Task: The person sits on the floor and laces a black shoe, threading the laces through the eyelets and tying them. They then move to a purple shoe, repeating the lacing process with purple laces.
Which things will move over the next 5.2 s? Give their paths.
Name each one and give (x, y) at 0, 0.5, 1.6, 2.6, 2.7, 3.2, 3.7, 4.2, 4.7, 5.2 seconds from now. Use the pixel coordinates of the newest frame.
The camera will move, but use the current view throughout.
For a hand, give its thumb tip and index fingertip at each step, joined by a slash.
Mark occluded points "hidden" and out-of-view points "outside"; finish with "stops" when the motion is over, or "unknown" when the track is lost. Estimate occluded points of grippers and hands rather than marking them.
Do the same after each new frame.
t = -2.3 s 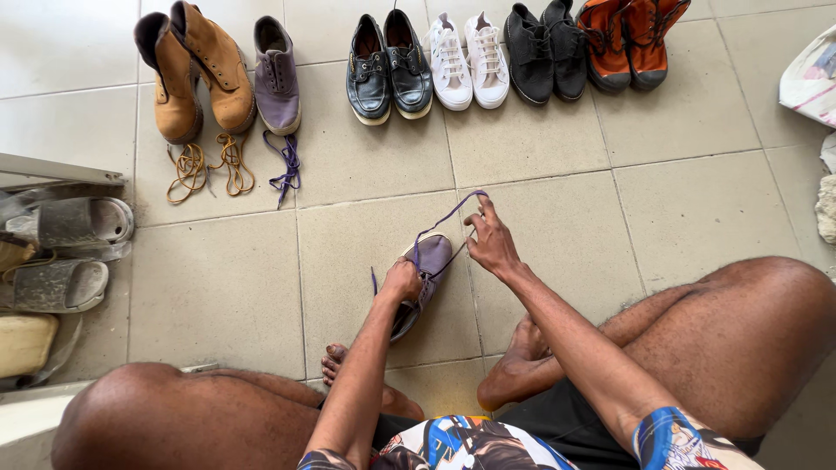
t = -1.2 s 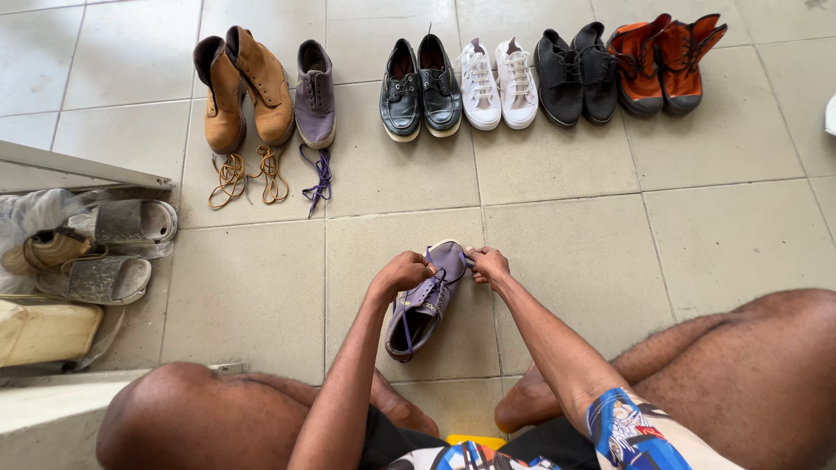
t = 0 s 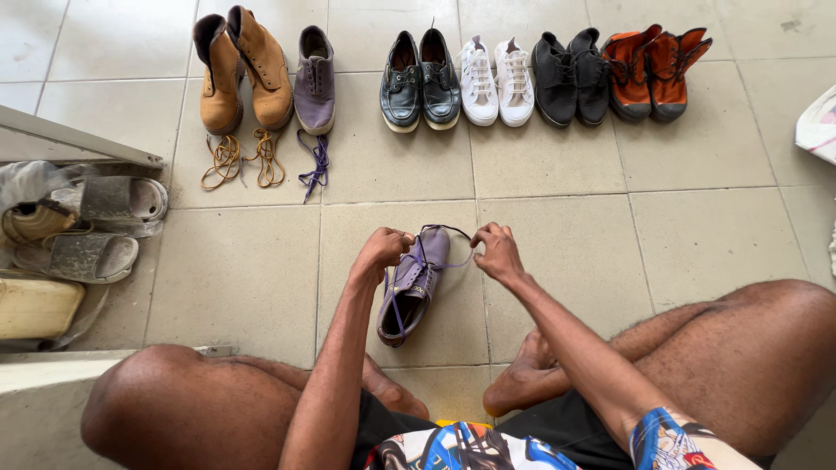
purple canvas shoe: (413, 283) (407, 279) (415, 266) (406, 276) stops
purple shoelace: (430, 255) (423, 255) (437, 241) (417, 235) (423, 241) (422, 250) (436, 239) stops
left hand: (412, 238)/(411, 244) (423, 167)/(439, 171) (411, 274)/(401, 258) (431, 208)/(416, 199) (436, 186)/(427, 177) (410, 111)/(414, 98) (473, 87)/(475, 47) (479, 10)/outside (480, 10)/outside outside
right hand: (476, 254)/(476, 246) (424, 280)/(430, 261) (474, 178)/(464, 194) (476, 183)/(464, 199) (474, 184)/(462, 200) (502, 129)/(485, 137) (506, 82)/(491, 83) (507, 65)/(492, 60) (508, 44)/(494, 39) (480, 49)/(471, 46)

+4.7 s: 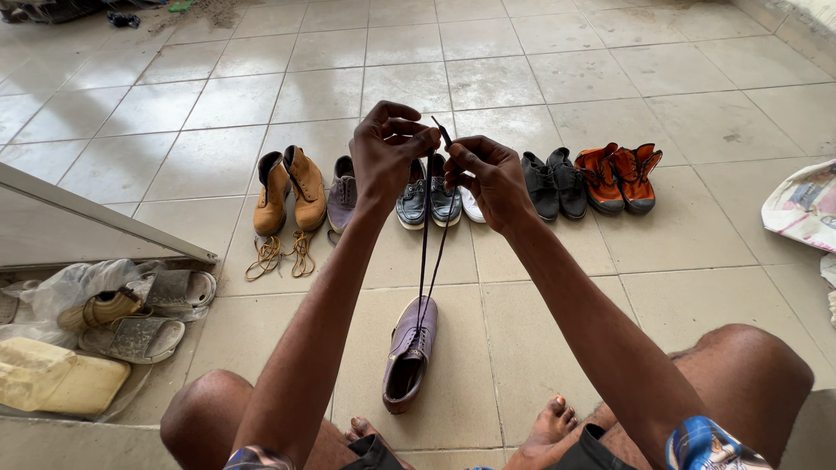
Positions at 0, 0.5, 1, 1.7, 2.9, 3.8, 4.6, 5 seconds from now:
purple shoelace: (425, 285) (424, 282) (423, 279) (426, 273) (441, 257) (426, 315) (420, 336) (423, 339)
left hand: (436, 131)/(419, 118) (441, 118)/(426, 111) (431, 118)/(417, 114) (405, 305)/(403, 280) (437, 353)/(413, 319) (345, 287)/(342, 287) (414, 343)/(412, 340) (418, 347)/(411, 338)
right hand: (457, 148)/(449, 147) (439, 152)/(435, 152) (425, 155)/(424, 151) (443, 150)/(437, 150) (474, 129)/(468, 130) (519, 253)/(517, 255) (427, 334)/(431, 327) (429, 349)/(435, 348)

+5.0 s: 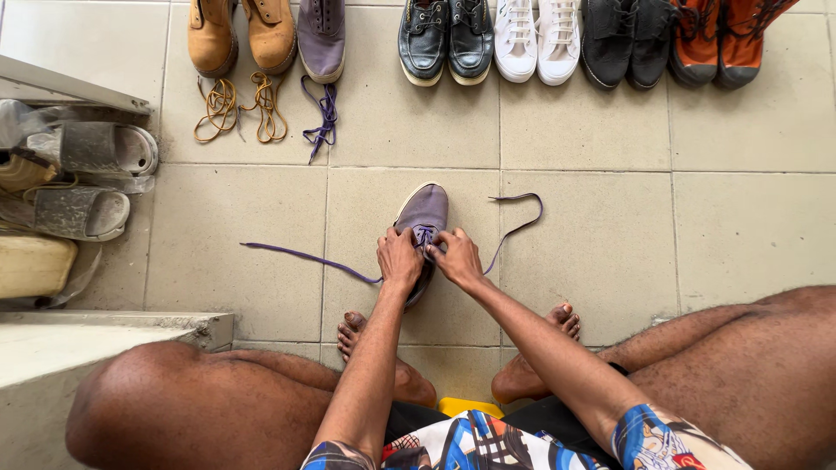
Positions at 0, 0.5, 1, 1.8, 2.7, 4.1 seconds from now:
purple canvas shoe: (418, 240) (418, 247) (418, 255) (421, 257) (419, 281) (419, 281)
purple shoelace: (423, 238) (425, 244) (425, 250) (432, 256) (421, 254) (413, 274)
left hand: (417, 249)/(409, 237) (420, 258)/(414, 258) (416, 258)/(413, 257) (412, 272)/(416, 264) (384, 194)/(381, 193) (426, 216)/(423, 217)
right hand: (429, 249)/(437, 246) (427, 257)/(431, 259) (426, 273)/(419, 258) (467, 224)/(468, 231) (537, 225)/(534, 219) (458, 222)/(461, 217)

